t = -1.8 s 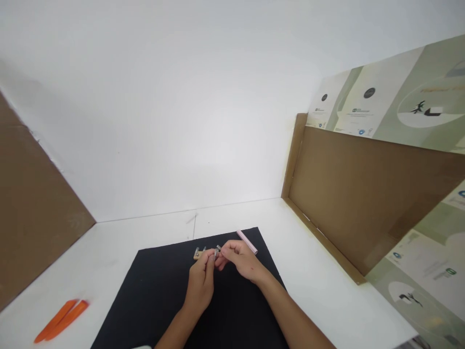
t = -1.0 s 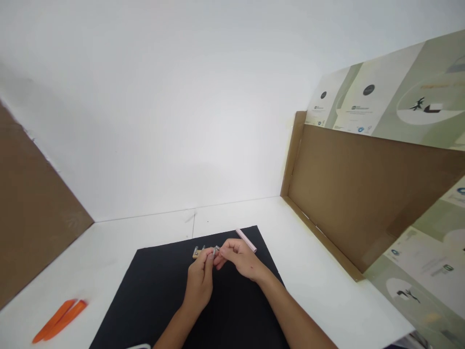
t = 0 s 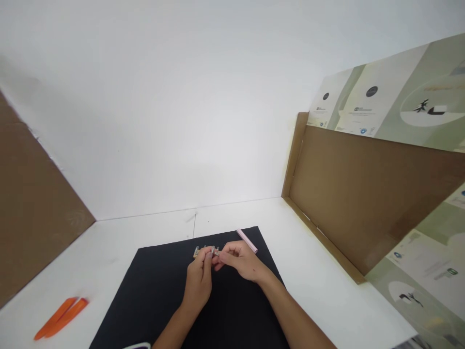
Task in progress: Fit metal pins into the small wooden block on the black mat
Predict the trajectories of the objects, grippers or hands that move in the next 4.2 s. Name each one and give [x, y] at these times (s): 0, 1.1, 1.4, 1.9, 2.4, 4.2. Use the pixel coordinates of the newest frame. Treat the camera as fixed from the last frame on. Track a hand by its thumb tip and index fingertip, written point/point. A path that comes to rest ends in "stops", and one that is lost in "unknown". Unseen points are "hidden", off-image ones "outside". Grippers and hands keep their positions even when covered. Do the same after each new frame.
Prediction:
small wooden block with metal pins: [206, 253] [216, 255] stops
left hand: [211, 252]/[218, 252] [213, 249]/[214, 247] [215, 249]/[216, 250] [217, 252]/[212, 248] [199, 248]/[194, 242] [195, 248]/[195, 249]
right hand: [221, 255]/[220, 262] [228, 246]/[225, 246] [218, 252]/[221, 237] [218, 258]/[220, 236] [228, 251]/[232, 225] unknown

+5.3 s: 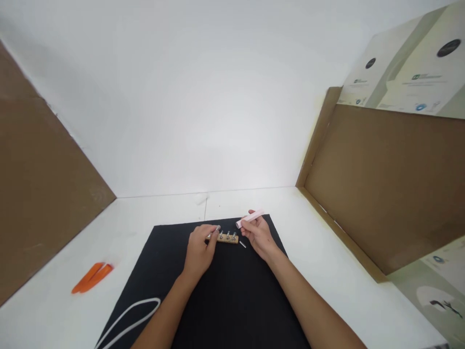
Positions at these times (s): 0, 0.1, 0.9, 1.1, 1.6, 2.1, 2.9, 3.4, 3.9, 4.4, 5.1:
pink pen-shaped tool: [250, 218] [250, 220] [255, 227] stops
left hand: [217, 231]/[220, 229] [218, 233]/[222, 230] [223, 239]/[227, 236] stops
right hand: [243, 219]/[250, 212] [241, 221]/[247, 213] [236, 227]/[245, 226] [236, 228]/[246, 224] [236, 227]/[246, 228] stops

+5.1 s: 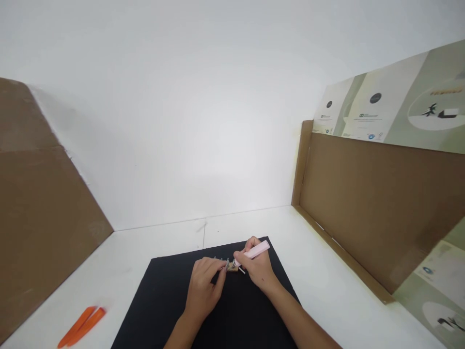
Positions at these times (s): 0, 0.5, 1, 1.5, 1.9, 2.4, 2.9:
left hand: [223, 270]/[228, 267] [223, 269]/[229, 266] [224, 270]/[229, 267] [224, 270]/[230, 267] [224, 270]/[229, 268] [224, 270]/[229, 267] [208, 260]/[209, 260]
right hand: [236, 253]/[248, 254] [237, 251]/[248, 252] [237, 251]/[248, 252] [237, 252]/[248, 252] [231, 262]/[244, 259] [236, 251]/[249, 253] [244, 249]/[253, 239]

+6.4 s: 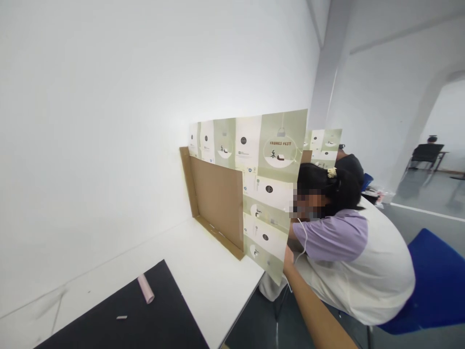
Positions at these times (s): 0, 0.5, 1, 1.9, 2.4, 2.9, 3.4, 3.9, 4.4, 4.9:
small thin white stick: [121, 317] [121, 317] [121, 317] hidden hidden hidden [72, 342] [67, 342] outside [63, 346]
right hand: [272, 241]/[274, 241] [280, 309]/[279, 302] [202, 311]/[204, 303] [127, 311]/[129, 312] [122, 305]/[121, 309] [124, 306]/[118, 315] [76, 344]/[83, 340] [68, 348]/[75, 344] outside outside/[75, 345]

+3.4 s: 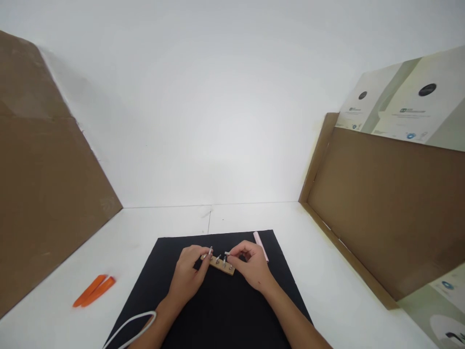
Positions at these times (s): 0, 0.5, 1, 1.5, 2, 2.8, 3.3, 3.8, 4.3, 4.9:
small thin white stick: [228, 253] [226, 251] [220, 263] [225, 253] [221, 262] [220, 261] [223, 256] [220, 265] [223, 253] [220, 260]
left hand: [209, 254]/[212, 252] [213, 263]/[219, 259] stops
right hand: [229, 256]/[232, 255] [226, 255]/[228, 255] [220, 267]/[223, 266] [225, 258]/[228, 256] [220, 268]/[225, 265] [221, 267]/[225, 263] [223, 261]/[226, 257] [222, 270]/[224, 265] [223, 259]/[227, 258] [220, 267]/[224, 263]

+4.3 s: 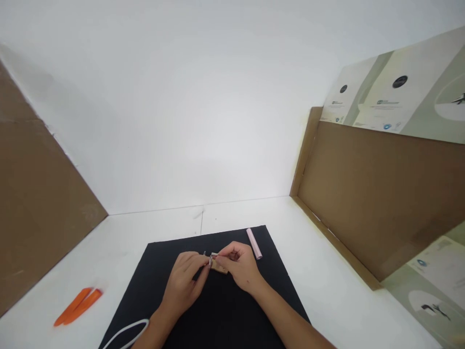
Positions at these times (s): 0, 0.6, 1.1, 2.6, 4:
small thin white stick: [215, 254] [213, 261] [212, 270] [212, 268] [216, 256]
right hand: [215, 259]/[220, 258] [213, 268]/[217, 264] [212, 275]/[216, 271] [213, 273]/[216, 269] [214, 263]/[220, 261]

